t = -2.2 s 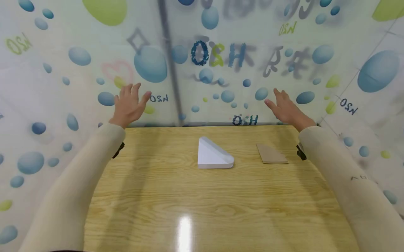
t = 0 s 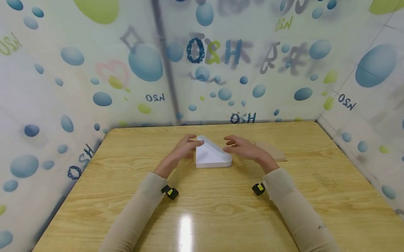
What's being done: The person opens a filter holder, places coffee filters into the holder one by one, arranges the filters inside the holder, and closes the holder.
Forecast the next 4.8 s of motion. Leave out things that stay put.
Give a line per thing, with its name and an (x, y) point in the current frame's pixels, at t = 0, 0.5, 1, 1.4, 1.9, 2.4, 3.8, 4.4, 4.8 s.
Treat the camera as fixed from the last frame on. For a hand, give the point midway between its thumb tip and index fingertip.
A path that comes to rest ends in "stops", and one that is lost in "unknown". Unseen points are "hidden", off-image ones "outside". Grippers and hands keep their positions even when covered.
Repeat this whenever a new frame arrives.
left hand: (196, 139) (198, 143) (200, 143) (196, 139) (193, 137) (194, 140) (198, 151) (199, 155) (199, 156)
right hand: (220, 143) (216, 150) (215, 152) (215, 151) (214, 151) (213, 152) (213, 155) stops

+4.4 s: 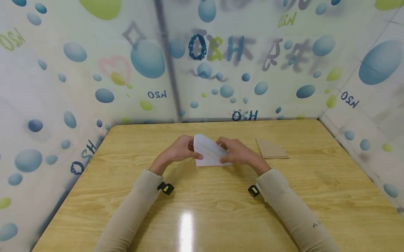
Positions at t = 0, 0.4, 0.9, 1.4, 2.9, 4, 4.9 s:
right hand: (214, 154) (213, 155) (209, 152) (207, 150) (207, 147) (213, 144) (218, 141)

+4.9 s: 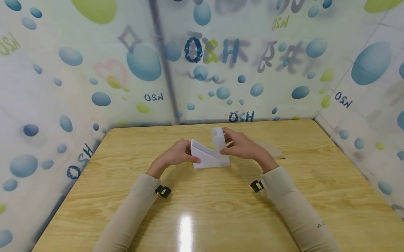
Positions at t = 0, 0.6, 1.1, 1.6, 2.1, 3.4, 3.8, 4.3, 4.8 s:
right hand: (215, 142) (221, 141) (226, 137) (229, 137) (232, 138) (239, 139) (242, 142) stops

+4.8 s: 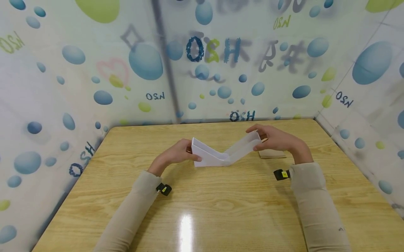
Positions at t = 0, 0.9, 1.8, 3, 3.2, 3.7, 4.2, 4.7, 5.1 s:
right hand: (246, 141) (260, 139) (269, 147) (269, 147) (268, 147) (268, 147) (272, 143) stops

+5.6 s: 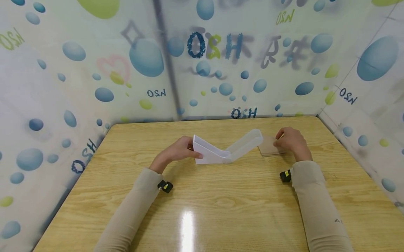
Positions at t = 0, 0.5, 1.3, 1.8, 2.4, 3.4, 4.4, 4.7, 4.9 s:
brown paper coffee filter: (269, 146) (269, 146) (269, 127) (268, 113) (265, 106) (253, 107) (241, 115) (239, 117) (237, 118)
right hand: (273, 141) (275, 140) (276, 125) (277, 113) (275, 106) (263, 109) (250, 114) (247, 116) (246, 117)

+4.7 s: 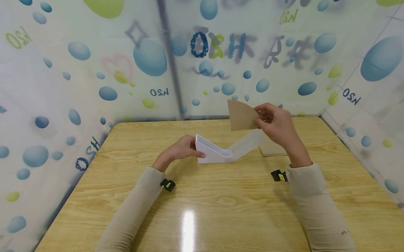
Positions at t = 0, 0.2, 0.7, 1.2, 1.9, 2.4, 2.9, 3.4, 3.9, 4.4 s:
brown paper coffee filter: (241, 116) (239, 117) (237, 121) (233, 122) (232, 124) (229, 127) (226, 130) (224, 132) (221, 134) (220, 135)
right hand: (250, 115) (248, 116) (246, 119) (243, 122) (240, 125) (237, 127) (235, 130) (233, 132) (230, 133) (229, 134)

